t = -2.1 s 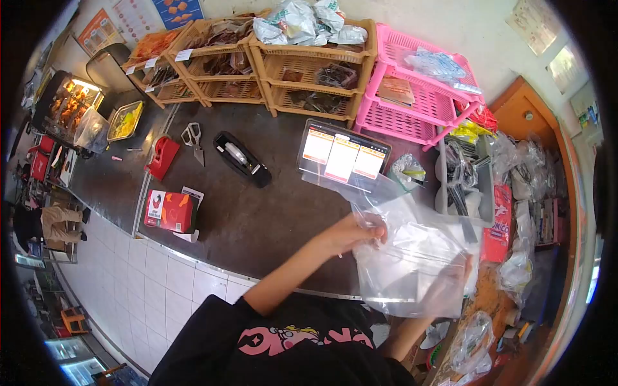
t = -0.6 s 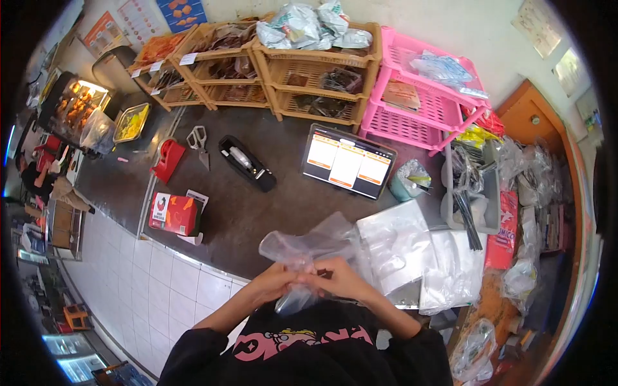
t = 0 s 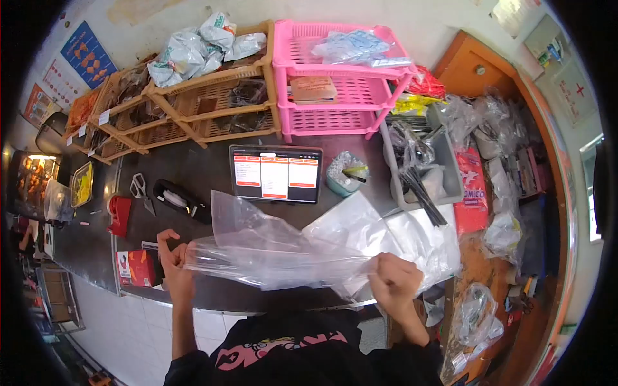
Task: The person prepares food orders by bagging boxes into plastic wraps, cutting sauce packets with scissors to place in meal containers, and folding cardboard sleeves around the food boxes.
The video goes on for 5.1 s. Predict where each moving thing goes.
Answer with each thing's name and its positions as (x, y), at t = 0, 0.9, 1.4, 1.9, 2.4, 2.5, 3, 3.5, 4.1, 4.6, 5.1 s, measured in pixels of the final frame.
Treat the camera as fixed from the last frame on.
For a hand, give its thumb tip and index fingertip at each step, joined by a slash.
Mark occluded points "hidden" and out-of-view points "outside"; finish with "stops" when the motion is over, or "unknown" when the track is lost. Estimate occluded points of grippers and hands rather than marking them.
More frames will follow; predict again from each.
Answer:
clear plastic bag: (275, 253) (319, 262) (316, 271) (302, 247) (314, 257) (310, 259) (230, 238) (275, 237) (281, 247) (269, 249) (269, 252)
small translucent plastic packet: hidden hidden hidden hidden hidden hidden (436, 180) (446, 176) (289, 277) hidden hidden
left hand: (195, 243)/(181, 238) (296, 270)/(286, 260) (290, 285)/(291, 275) (249, 248)/(243, 256) (289, 269)/(286, 255) (280, 262)/(274, 250) (227, 251)/(217, 246) (259, 255)/(251, 252) (249, 242)/(245, 242) (235, 247)/(231, 246) (238, 251)/(234, 251)
right hand: (364, 275)/(378, 282) (343, 249)/(354, 246) (304, 290)/(313, 289) (374, 239)/(390, 259) (351, 232)/(371, 231) (364, 248)/(362, 227) (439, 171)/(447, 178) (461, 165)/(465, 168) (313, 272)/(305, 266) (442, 184)/(449, 177) (458, 170)/(461, 171)

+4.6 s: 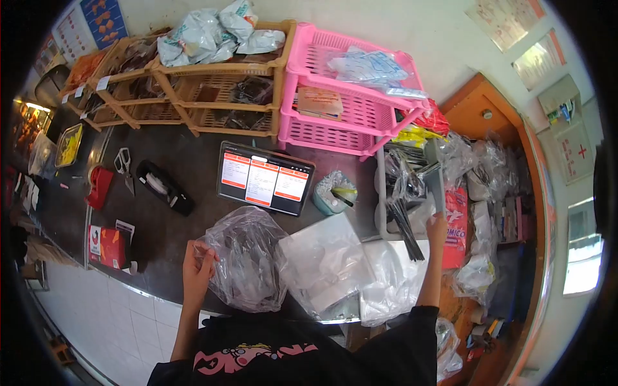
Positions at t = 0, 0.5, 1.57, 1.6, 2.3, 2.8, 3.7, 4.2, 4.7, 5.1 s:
clear plastic bag: (245, 259) (245, 262) (236, 275) (237, 275) (206, 274) (153, 288) (125, 274) (142, 292) (112, 289) (106, 282)
red food box: (106, 246) (106, 246) (106, 246) (106, 246) (106, 246) (103, 243) (165, 279) (153, 280) (127, 285) (113, 277)
red food box: hidden hidden hidden hidden hidden (60, 255) (60, 255) (60, 255) (60, 255) (81, 247)
small translucent plastic packet: (423, 212) (427, 214) (466, 193) (468, 192) (220, 282) hidden hidden hidden hidden hidden
left hand: (211, 251)/(207, 250) (214, 255)/(210, 254) (209, 270)/(205, 271) (209, 270)/(205, 271) (173, 276)/(173, 274) (137, 288)/(136, 285) (106, 267)/(113, 266) (84, 266)/(92, 262) (83, 260)/(90, 253) (104, 301)/(112, 293)
right hand: (426, 219)/(435, 214) (446, 210)/(448, 211) (476, 199)/(476, 202) (479, 198)/(479, 200) (230, 302)/(230, 296) (99, 267)/(86, 243) (169, 304)/(143, 268) (166, 308)/(153, 275) (158, 339)/(171, 330) (93, 250)/(87, 235)

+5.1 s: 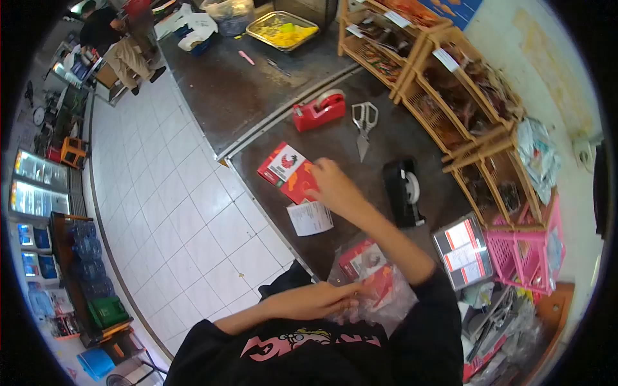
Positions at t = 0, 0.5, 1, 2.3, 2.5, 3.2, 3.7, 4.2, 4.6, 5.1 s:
clear plastic bag: (375, 285) (358, 276) (390, 280) (423, 312) (429, 313) (404, 309) (397, 330) (426, 318) (442, 291) (408, 305)
red food box: (292, 173) (348, 147) (379, 282) (393, 287) (392, 289) (392, 289) (378, 313) (419, 303) (436, 269) (399, 301)
left hand: (356, 303)/(367, 296) (325, 252)/(329, 265) (360, 250)/(359, 259) (416, 270)/(416, 265) (395, 278)/(411, 249) (389, 317)/(400, 314) (385, 367)/(401, 367) (434, 295)/(441, 276) (402, 247)/(420, 267) (407, 285)/(422, 254)
right hand: (306, 190)/(310, 167) (339, 174)/(347, 109) (367, 315)/(398, 271) (456, 345)/(455, 345) (455, 347)/(461, 341) (400, 337)/(433, 317) (374, 346)/(374, 332) (401, 328)/(405, 320) (441, 304)/(448, 297) (401, 287)/(422, 274)

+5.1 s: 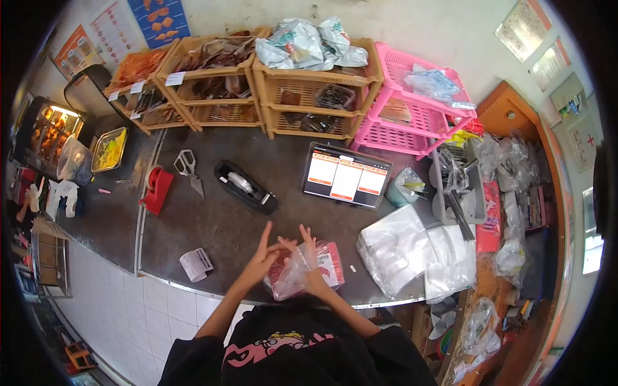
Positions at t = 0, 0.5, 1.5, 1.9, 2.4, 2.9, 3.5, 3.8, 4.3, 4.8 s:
left hand: (281, 256)/(270, 223) (296, 274)/(295, 246) (290, 281)/(296, 270) (289, 284)/(297, 273) (289, 276)/(291, 264) (294, 268)/(292, 255) (297, 276)/(294, 266) (297, 280)/(295, 267) (296, 285)/(297, 270) (272, 278)/(266, 261)
right hand: (283, 260)/(286, 237) (402, 184)/(409, 176) (348, 234)/(347, 231) (321, 277)/(320, 272) (306, 283)/(302, 270) (303, 274)/(304, 273) (306, 271)/(305, 269) (307, 276)/(304, 272) (306, 277)/(303, 273) (316, 259)/(316, 258)

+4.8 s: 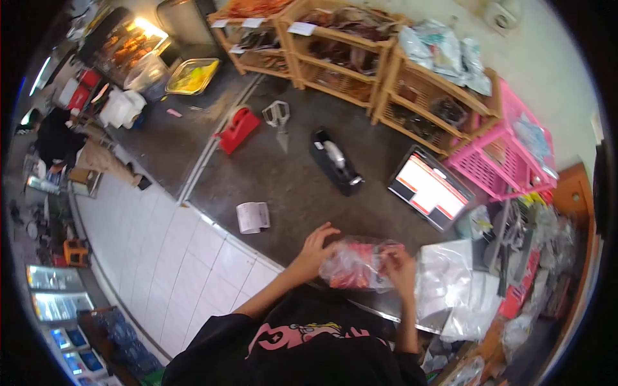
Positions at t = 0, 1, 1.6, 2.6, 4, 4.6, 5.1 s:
clear plastic bag: (359, 264) (357, 266) (357, 266) (357, 266) (357, 266) (365, 274) outside
red food box: (362, 265) (362, 269) (362, 269) (362, 269) (362, 269) (361, 274) outside
short white order receipt: (253, 217) (370, 221) (390, 277) (384, 274) (384, 274) (382, 275) outside
left hand: (334, 261)/(338, 243) (364, 217)/(372, 200) (382, 277)/(390, 260) (349, 193)/(352, 188) (324, 287)/(320, 282) (348, 252)/(359, 238) (405, 384)/(411, 377)
right hand: (384, 258)/(384, 257) (424, 206)/(414, 181) (412, 259)/(416, 257) (359, 168)/(362, 168) (400, 274)/(404, 267) (349, 357)/(347, 358) outside

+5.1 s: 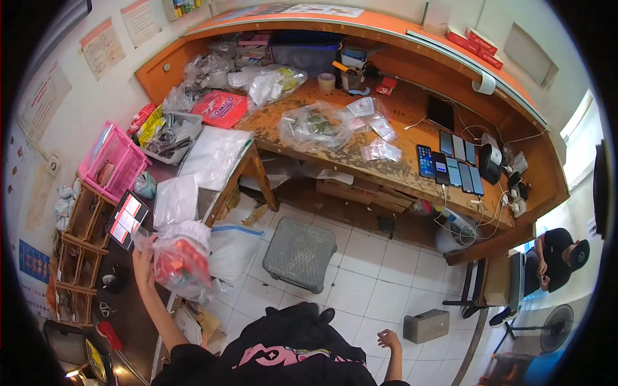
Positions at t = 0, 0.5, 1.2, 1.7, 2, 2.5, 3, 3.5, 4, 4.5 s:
clear plastic bag: (182, 261) (301, 120) (309, 93) stops
red food box: (182, 262) (302, 119) (310, 95) stops
short white order receipt: (183, 234) (315, 110) (313, 83) (313, 83) (313, 83) (313, 83) (313, 83) (313, 83) hidden hidden
long white printed receipt: (494, 152) (494, 152) (494, 152) (492, 150) (502, 158) (464, 147) (414, 169) (323, 175) (277, 188) (360, 284)
torn white receipt piece: hidden hidden hidden hidden hidden hidden hidden (330, 138) (295, 104) hidden
left hand: (147, 241)/(151, 236) (282, 90)/(284, 92) (289, 86)/(289, 83) (396, 97)/(396, 94) (489, 167)/(496, 161) (446, 135)/(446, 139) (407, 155)/(402, 163) (311, 143)/(310, 152) (254, 169)/(263, 176) (341, 281)/(348, 286)
right hand: (377, 332)/(379, 334) (445, 274)/(445, 276) (460, 251)/(457, 254) (500, 149)/(502, 151) (509, 158)/(509, 162) (479, 131)/(479, 132) (426, 134)/(423, 135) (319, 147)/(315, 142) (279, 99)/(278, 100) (284, 74)/(285, 72)

